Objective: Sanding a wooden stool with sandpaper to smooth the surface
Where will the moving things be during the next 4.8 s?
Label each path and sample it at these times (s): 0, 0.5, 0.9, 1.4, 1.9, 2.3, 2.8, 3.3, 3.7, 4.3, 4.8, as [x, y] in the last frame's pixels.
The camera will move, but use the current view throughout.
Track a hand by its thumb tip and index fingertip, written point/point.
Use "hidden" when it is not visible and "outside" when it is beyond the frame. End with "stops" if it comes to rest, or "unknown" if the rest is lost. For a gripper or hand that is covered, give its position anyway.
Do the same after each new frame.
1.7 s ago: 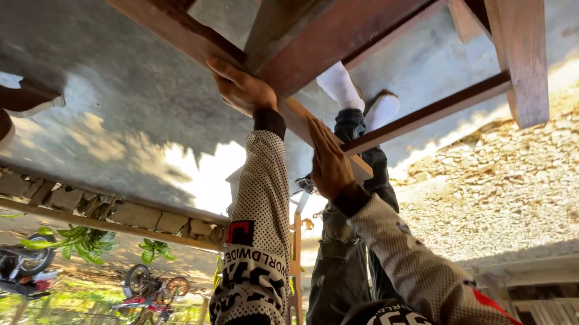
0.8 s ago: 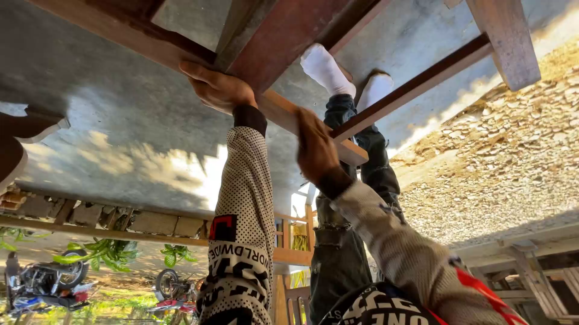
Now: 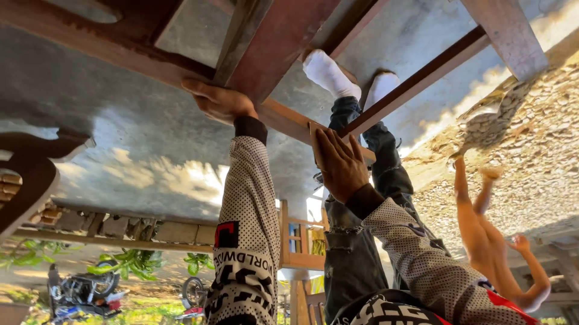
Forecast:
reddish-brown wooden chair: [276, 41] [266, 47] [270, 55] [263, 51] [268, 55] [254, 50] [254, 50] [252, 54] [251, 53] [258, 56] [253, 63]
folded brown sandpaper: [317, 143] [301, 134] [273, 130] [313, 139] [278, 137] [292, 138] [306, 139] [289, 137] [294, 131] [271, 131] [309, 144]
left hand: [184, 80]/[188, 73] [186, 90]/[190, 86] [193, 97]/[196, 92] [186, 92]/[192, 86] [186, 93]/[190, 89] [182, 99]/[187, 94] [177, 96]/[183, 93] [179, 95]/[183, 92] stops
right hand: [320, 158]/[314, 130] [315, 150]/[304, 119] [297, 148]/[282, 119] [324, 160]/[313, 127] [290, 146]/[281, 117] [297, 145]/[287, 117] [311, 156]/[305, 122] [305, 153]/[295, 119] [298, 147]/[292, 114] [285, 145]/[279, 114] [312, 158]/[310, 124]

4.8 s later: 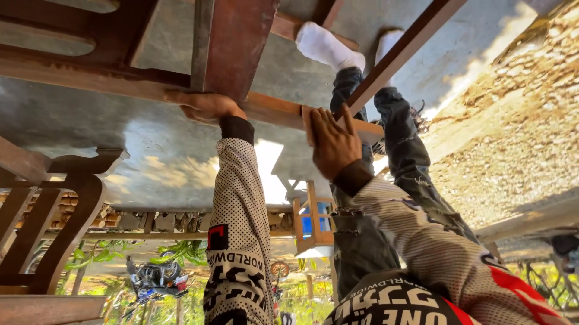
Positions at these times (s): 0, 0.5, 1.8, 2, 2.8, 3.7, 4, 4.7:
reddish-brown wooden chair: [237, 45] [244, 44] [237, 31] [236, 34] [242, 41] [241, 50] [252, 34] [251, 27]
folded brown sandpaper: [308, 125] [261, 111] [296, 114] [284, 109] [256, 113] [305, 122] [265, 122] [259, 113]
right hand: [314, 140]/[307, 104] [277, 129]/[269, 94] [302, 124]/[288, 98] [295, 118]/[279, 94] [271, 117]/[255, 92] [305, 137]/[296, 107] [292, 129]/[275, 102] [277, 123]/[254, 87]

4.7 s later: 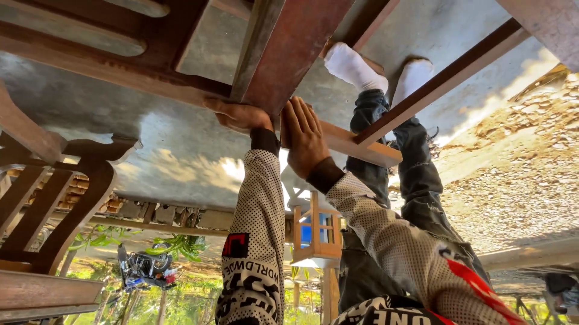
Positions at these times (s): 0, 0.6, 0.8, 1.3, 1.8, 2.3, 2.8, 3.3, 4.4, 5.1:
reddish-brown wooden chair: [294, 50] [311, 42] [309, 45] [301, 56] [297, 52] [295, 56] [300, 59] [304, 61] [325, 35] [300, 11]
folded brown sandpaper: [286, 126] [333, 145] [295, 127] [332, 138] [311, 124] [335, 133] [334, 137] [292, 127] [369, 137] [417, 49]
left hand: [206, 97]/[211, 87] [210, 92]/[215, 84] [212, 93]/[214, 87] [213, 88]/[215, 81] [213, 89]/[214, 83] [214, 90]/[217, 83] [219, 89]/[223, 80] [219, 91]/[224, 82] [238, 100]/[249, 104] [300, 102]/[299, 109]
right hand: [301, 138]/[286, 103] [338, 159]/[327, 125] [307, 136]/[295, 109] [333, 146]/[323, 123] [323, 143]/[313, 111] [333, 148]/[322, 116] [337, 151]/[324, 115] [312, 143]/[294, 110] [377, 155]/[371, 137] [434, 34]/[435, 21]

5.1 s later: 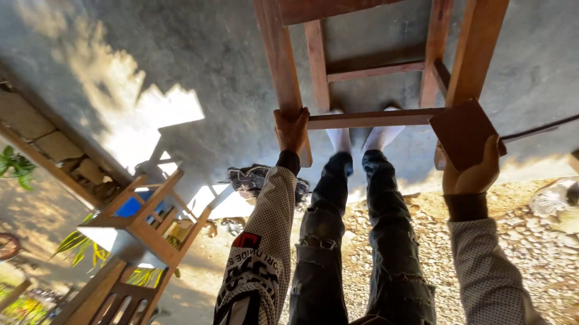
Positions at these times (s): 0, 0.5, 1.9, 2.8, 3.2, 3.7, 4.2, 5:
reddish-brown wooden chair: [362, 27] [375, 15] [347, 41] [337, 45] [343, 54] [344, 50] [348, 40] [339, 57]
folded brown sandpaper: [466, 134] [496, 135] [509, 136] [408, 205] [415, 202] [429, 188] [434, 171] [431, 177]
left hand: [307, 109]/[291, 113] [298, 111]/[293, 122] [269, 58]/[245, 59] [261, 56]/[243, 62] [275, 53]/[235, 48] [276, 57]/[239, 54] [276, 58]/[238, 55] [276, 62]/[237, 59]
right hand: [497, 135]/[487, 123] [520, 146]/[501, 136] [494, 149]/[505, 137] [401, 206]/[405, 193] [399, 203]/[409, 190] [399, 187]/[415, 165] [400, 172]/[420, 145] [398, 178]/[420, 153]

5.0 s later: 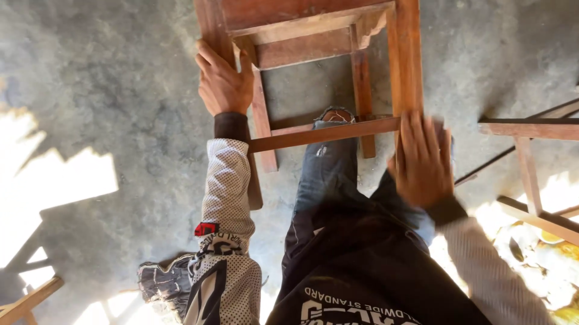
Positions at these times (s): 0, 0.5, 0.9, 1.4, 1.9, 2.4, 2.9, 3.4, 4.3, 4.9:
folded brown sandpaper: [423, 137] [415, 130] [427, 195] [437, 181] [428, 147] [429, 155] [429, 205] [438, 177] [433, 142] [434, 123]
left hand: [242, 51]/[197, 41] [233, 54]/[194, 45] [230, 46]/[193, 38] [229, 44]/[192, 36] [231, 45]/[194, 38] [233, 46]/[195, 38] [233, 47]/[196, 38] [233, 46]/[197, 38] [238, 45]/[198, 36] [244, 46]/[204, 38]
right hand: [389, 153]/[407, 115] [388, 147]/[399, 110] [409, 210]/[419, 177] [410, 194]/[414, 169] [405, 172]/[405, 147] [395, 179]/[402, 148] [416, 222]/[419, 196] [409, 193]/[414, 170] [409, 162]/[413, 135] [409, 141]/[413, 109]

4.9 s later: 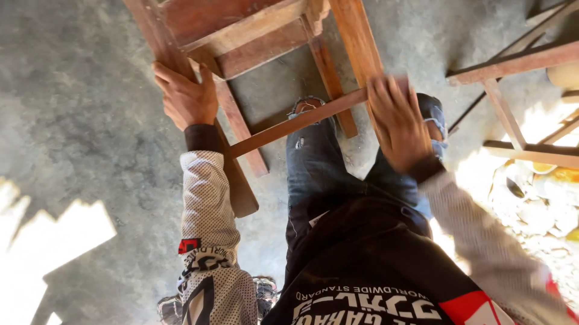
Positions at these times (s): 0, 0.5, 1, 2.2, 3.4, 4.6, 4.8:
reddish-brown wooden chair: [262, 45] [257, 47] [258, 44] [252, 50] [236, 91] [221, 102] [216, 96]
folded brown sandpaper: [391, 95] [367, 28] [372, 9] [322, 69] [336, 96] [297, 188] [301, 109]
left hand: [200, 64]/[159, 64] [199, 68]/[156, 66] [198, 74]/[147, 69] [426, 294]/[423, 301] [275, 173]/[286, 158] [272, 180]/[276, 147] [276, 180]/[278, 145]
right hand: [373, 117]/[368, 86] [352, 59]/[347, 27] [349, 37]/[350, 1] [307, 77]/[323, 48] [329, 108]/[339, 93] [308, 204]/[283, 192] [305, 145]/[283, 126]

